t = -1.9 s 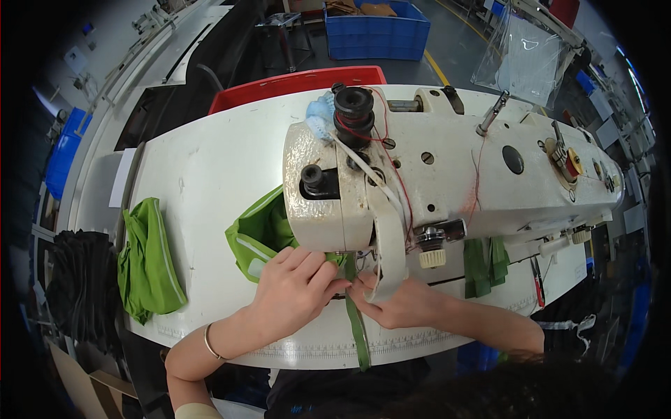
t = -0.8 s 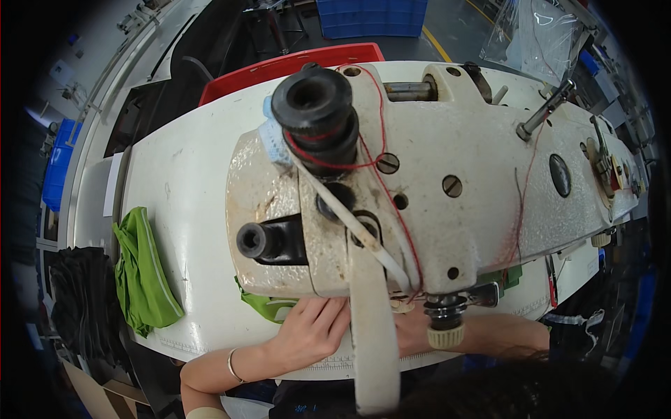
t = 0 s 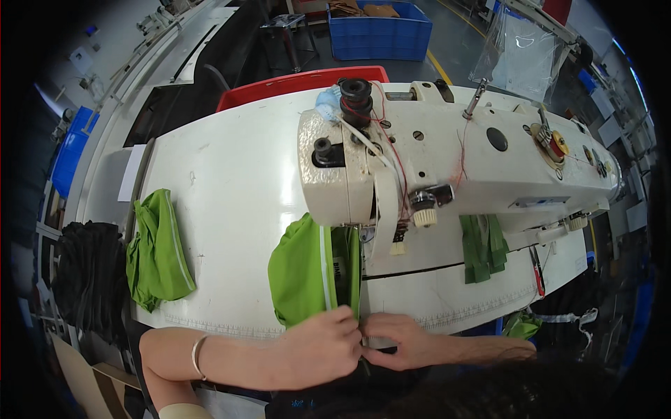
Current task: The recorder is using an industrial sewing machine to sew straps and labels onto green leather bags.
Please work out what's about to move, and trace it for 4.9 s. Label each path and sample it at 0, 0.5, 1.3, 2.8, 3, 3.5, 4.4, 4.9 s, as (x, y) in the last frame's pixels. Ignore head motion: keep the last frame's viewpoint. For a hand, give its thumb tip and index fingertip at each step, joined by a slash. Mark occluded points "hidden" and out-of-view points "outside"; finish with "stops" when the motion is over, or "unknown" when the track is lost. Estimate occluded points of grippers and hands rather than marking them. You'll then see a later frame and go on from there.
green zippered bag: (310, 272) (307, 272) (311, 278) (311, 283) (308, 280) (267, 208) (325, 261) (361, 292)
green binding strap: (355, 288) (364, 294) (361, 308) (358, 311) (355, 287) (374, 304) (381, 328) (378, 329)
left hand: (334, 343)/(334, 338) (312, 344)/(322, 330) (335, 356)/(348, 343) (339, 349)/(352, 331) (341, 327)/(353, 309) (329, 270)/(339, 260) (328, 283)/(343, 262) (335, 293)/(343, 267)
right hand: (365, 344)/(359, 339) (374, 358)/(363, 339) (380, 367)/(371, 349) (375, 377)/(369, 351) (377, 353)/(373, 329) (369, 301)/(356, 285) (379, 294)/(377, 289) (376, 295)/(380, 293)

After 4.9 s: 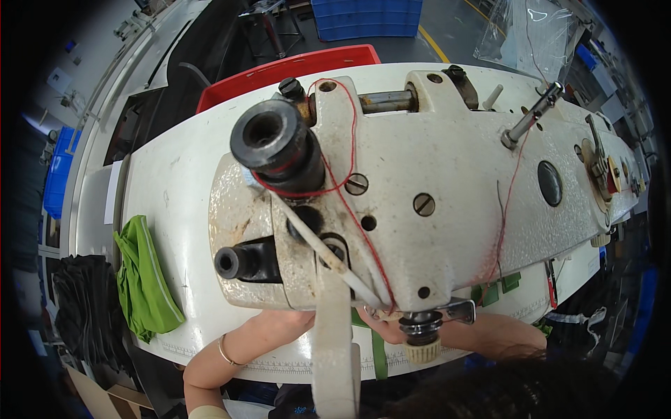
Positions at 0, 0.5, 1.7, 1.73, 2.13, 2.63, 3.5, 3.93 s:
green zippered bag: (358, 317) (341, 313) (252, 310) (251, 313) (230, 286) (219, 302) (234, 238) (237, 236)
green binding strap: (379, 352) hidden hidden hidden (331, 351) (333, 349) (336, 328) (350, 310)
left hand: (329, 320)/(335, 292) (318, 311)/(337, 289) (316, 329)/(324, 319) (317, 334)/(328, 328) (286, 319)/(289, 303) (317, 304)/(311, 284) (338, 231)/(341, 197) (269, 285)/(269, 263)
right hand: (376, 315)/(379, 314) (377, 295)/(381, 282) (337, 375)/(325, 360) (334, 384)/(323, 370) (310, 280)/(309, 276) (338, 309)/(326, 300) (380, 295)/(358, 287) (374, 351)/(352, 339)

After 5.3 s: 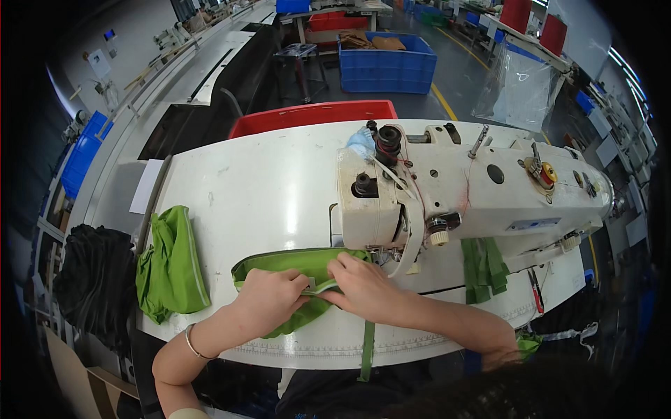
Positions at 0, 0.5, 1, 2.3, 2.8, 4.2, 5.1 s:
green zippered bag: (299, 281) (292, 264) (278, 252) (264, 259) (261, 244) (262, 267) (281, 266)
green binding strap: (368, 340) (368, 340) (376, 314) (374, 360) (375, 327) hidden (372, 316)
left hand: (309, 306)/(295, 297) (338, 299)/(353, 280) (328, 280)/(339, 256) (327, 297)/(342, 276) (327, 279)/(336, 260) (349, 301)/(360, 279) (351, 294)/(360, 281)
right hand: (331, 295)/(334, 282) (325, 313)/(324, 287) (370, 363)/(363, 328) (383, 308)/(372, 302) (384, 303)/(386, 302) (383, 314)/(384, 313) (387, 297)/(365, 289)

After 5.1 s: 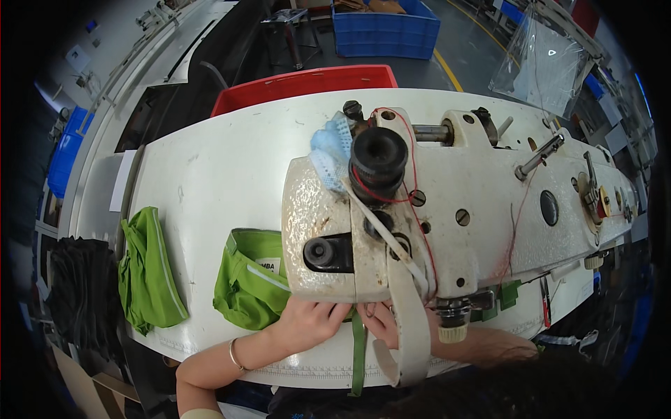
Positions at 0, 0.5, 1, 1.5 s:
green zippered bag: (255, 279) (253, 265) (250, 249) (259, 243)
green binding strap: (359, 348) (346, 349) (343, 335) (345, 338)
left hand: (338, 307)/(348, 294) (331, 305)/(342, 293) (327, 284)/(336, 268) (335, 289)/(344, 275)
right hand: (380, 307)/(355, 300) (373, 315)/(355, 300) (372, 298)/(359, 281) (377, 301)/(361, 281)

